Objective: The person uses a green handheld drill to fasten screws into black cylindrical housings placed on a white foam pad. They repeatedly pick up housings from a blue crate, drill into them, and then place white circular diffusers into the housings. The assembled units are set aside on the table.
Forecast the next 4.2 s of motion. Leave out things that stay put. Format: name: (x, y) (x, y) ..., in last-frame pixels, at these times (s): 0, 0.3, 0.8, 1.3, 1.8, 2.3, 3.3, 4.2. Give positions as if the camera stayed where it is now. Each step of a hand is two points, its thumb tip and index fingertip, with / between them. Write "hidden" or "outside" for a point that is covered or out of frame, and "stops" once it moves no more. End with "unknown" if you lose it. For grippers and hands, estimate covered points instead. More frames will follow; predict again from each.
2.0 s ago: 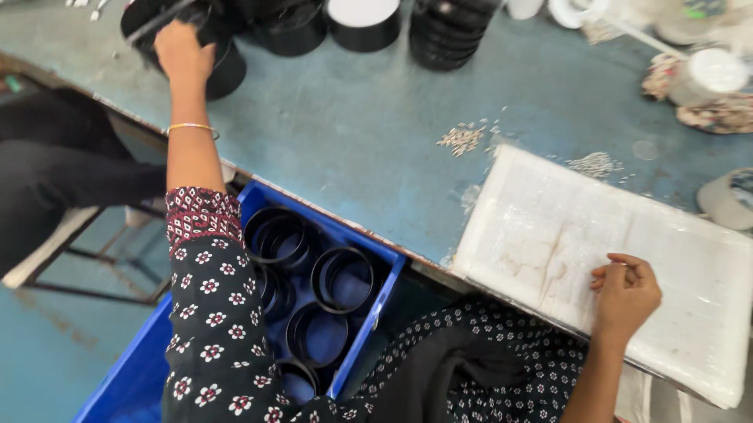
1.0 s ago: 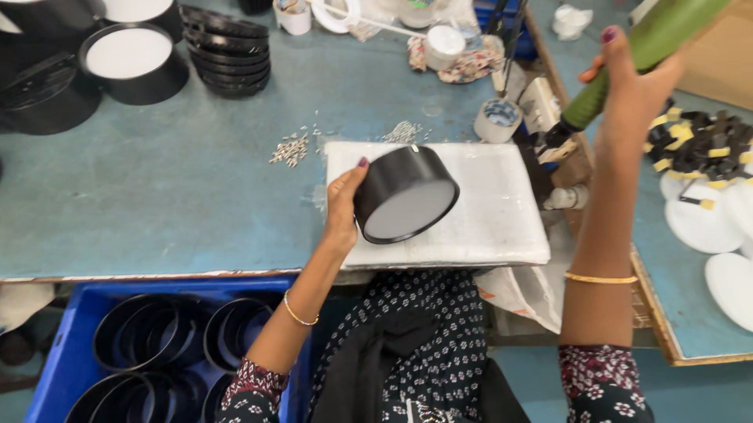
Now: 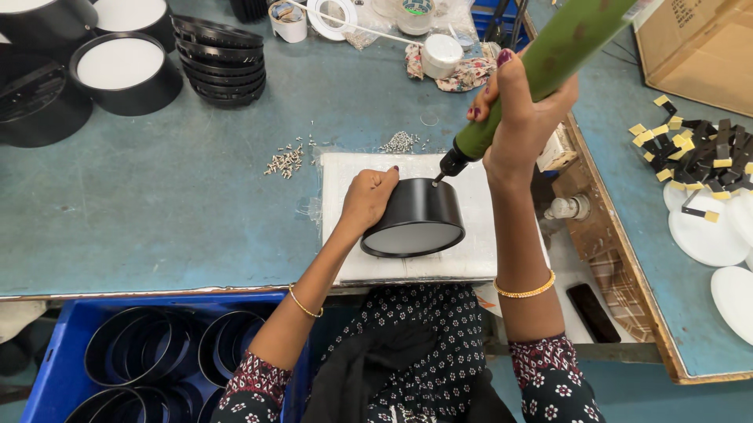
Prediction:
green electric screwdriver: (535, 73) (532, 82) (531, 87) (529, 86) (522, 87) (476, 63) (549, 36) (531, 70)
left hand: (395, 171)/(378, 201) (393, 171)/(375, 202) (394, 171)/(376, 200) (396, 167)/(377, 195) (440, 184)/(438, 177) (375, 157)/(376, 156) (396, 236)/(390, 187) (431, 230)/(413, 186)
right hand: (509, 55)/(515, 65) (507, 61)/(512, 70) (512, 81)/(513, 77) (511, 80)/(513, 79) (511, 66)/(515, 69) (453, 45)/(476, 31) (544, 5)/outside (508, 48)/(514, 50)

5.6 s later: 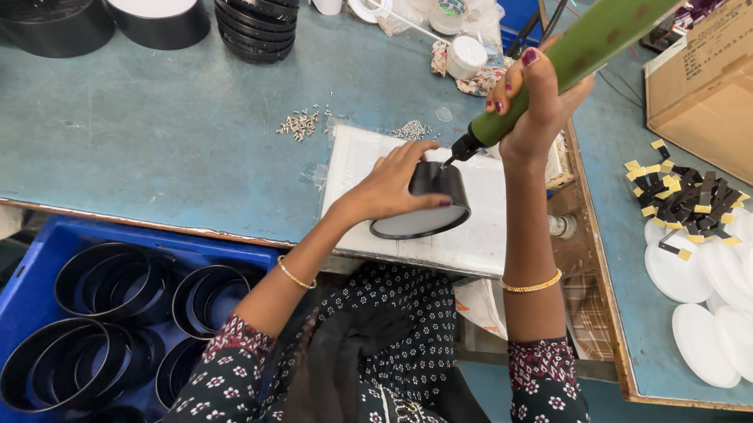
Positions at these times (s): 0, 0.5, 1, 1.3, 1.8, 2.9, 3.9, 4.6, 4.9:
green electric screwdriver: (553, 68) (561, 60) (517, 65) (524, 75) (607, 126) (621, 125) stops
black cylindrical housing: (426, 197) (434, 197) (429, 199) (429, 199) (427, 212) (406, 215) (405, 216) (421, 210) (425, 204)
dark round finned lamp base: hidden hidden hidden hidden (432, 226) (405, 219) (406, 219) hidden hidden
left hand: (444, 201)/(434, 153) (437, 157)/(434, 155) (310, 110)/(305, 110) (381, 147)/(376, 135) (416, 253)/(416, 235) (387, 225)/(378, 233) (402, 259)/(385, 250) (386, 187)/(381, 184) (405, 207)/(376, 183)
right hand: (534, 57)/(536, 60) (571, 29)/(573, 28) (504, 44)/(532, 34) (514, 55)/(539, 48) (564, 147)/(615, 141) (634, 278)/(612, 279) (674, 240)/(662, 237) (446, 227)/(444, 216) (450, 217)/(446, 208)

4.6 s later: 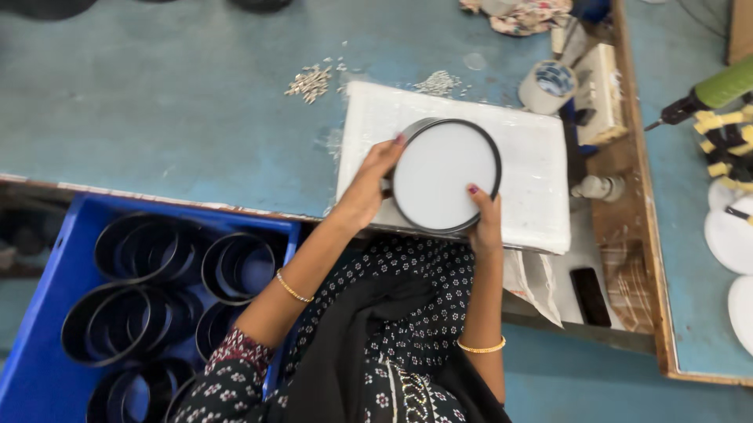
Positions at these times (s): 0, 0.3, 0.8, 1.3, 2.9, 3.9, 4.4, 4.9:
black cylindrical housing: (445, 174) (447, 167) (444, 161) (437, 147) hidden outside (109, 408) (118, 402)
white round diffuser: (447, 176) (449, 169) (441, 168) (439, 156) stops
left hand: (405, 150)/(401, 145) (427, 171)/(396, 145) (404, 144)/(397, 127) (396, 144)/(396, 115) unknown
right hand: (472, 191)/(470, 178) (476, 181)/(473, 169) (519, 181)/(485, 171) (523, 168)/(486, 169) (548, 187)/(518, 173) unknown

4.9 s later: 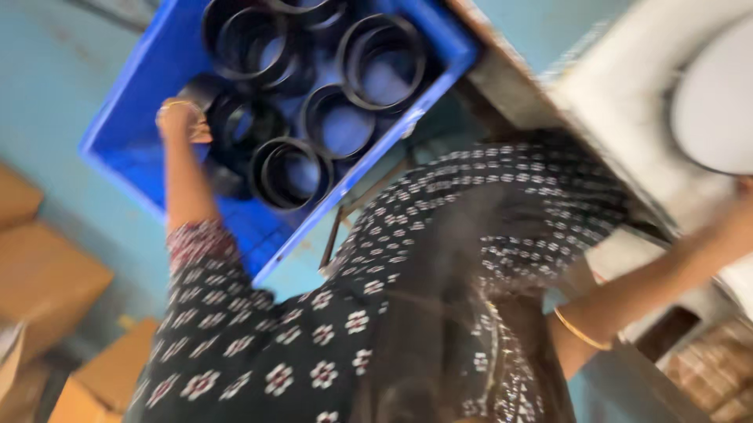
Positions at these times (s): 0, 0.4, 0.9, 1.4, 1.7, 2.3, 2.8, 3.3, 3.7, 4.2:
white round diffuser: (724, 100) (738, 77) outside outside outside outside outside outside outside outside
dark round finned lamp base: hidden (714, 77) outside outside outside outside outside outside outside outside
left hand: (205, 104)/(214, 118) (425, 56)/(428, 68) (737, 87)/outside outside outside outside outside outside outside outside
right hand: (727, 169)/outside (724, 117)/outside outside unknown

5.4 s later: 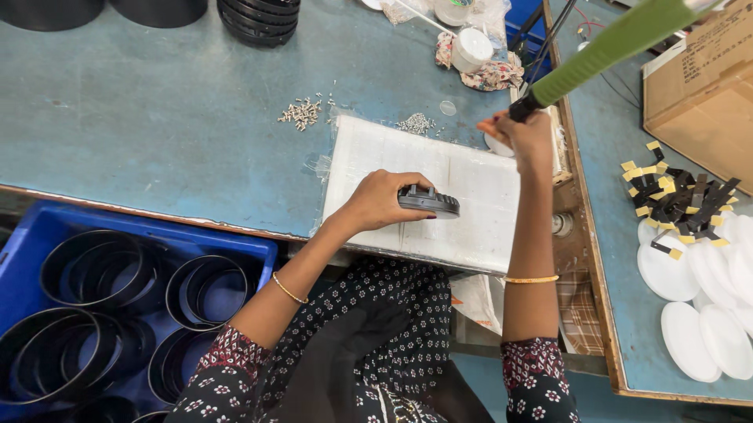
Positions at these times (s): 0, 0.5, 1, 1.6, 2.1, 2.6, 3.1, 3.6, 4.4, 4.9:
green electric screwdriver: (600, 53) (649, 83) (649, 83) (657, 92) (617, 89) (599, 92) (598, 93) (596, 74) (710, 127) (710, 127)
white round diffuser: (429, 213) (419, 202) (425, 176) (446, 197) (457, 197) (459, 197) (458, 195) (454, 198) (443, 198) (428, 186)
dark round finned lamp base: (428, 201) (415, 190) (426, 169) (444, 186) (448, 187) (452, 188) (452, 185) (447, 188) (440, 187) (422, 173)
left hand: (431, 217)/(430, 193) (413, 204)/(411, 181) (416, 180)/(388, 135) (439, 202)/(436, 177) (456, 199)/(440, 183) (460, 200)/(444, 185) (461, 197)/(445, 182) (453, 201)/(439, 186) (448, 201)/(432, 184) (437, 178)/(413, 175)
right hand: (498, 121)/(500, 113) (454, 103)/(443, 99) (446, 181)/(454, 150) (613, 87)/(716, 78) (578, 81)/(586, 85) (565, 82)/(568, 86) (560, 82)/(568, 88) (567, 66)/(576, 64) (440, 104)/(432, 108) (446, 190)/(447, 181)

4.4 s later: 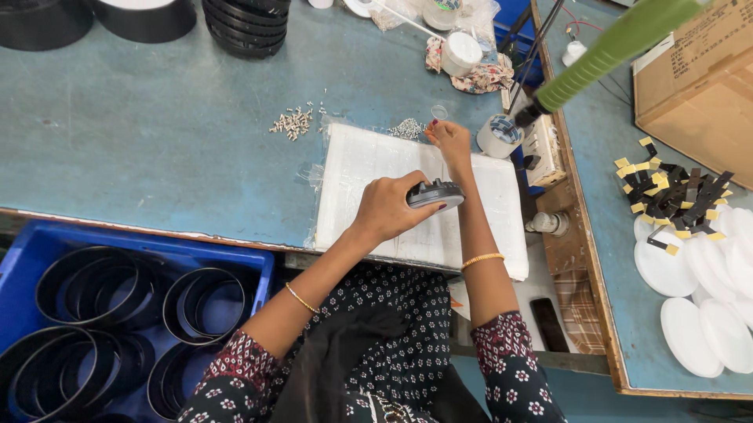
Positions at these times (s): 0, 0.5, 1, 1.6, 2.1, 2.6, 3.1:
white round diffuser: (437, 203) (421, 192) (425, 196) (437, 201) (440, 199) (446, 209) (429, 220)
dark round finned lamp base: (433, 193) (415, 179) (419, 182) (434, 188) (435, 188) (436, 188) (384, 182)
left hand: (442, 206)/(425, 190) (429, 184)/(406, 182) (427, 182)/(411, 183) (442, 192)/(424, 193) (447, 194)/(426, 191) (444, 184)/(423, 187) (368, 146)/(369, 161)
right hand: (431, 110)/(423, 114) (440, 194)/(440, 185) (435, 203)/(447, 188) (441, 214)/(451, 196) (457, 209)/(463, 192) (467, 204)/(467, 203) (462, 242)/(462, 235)

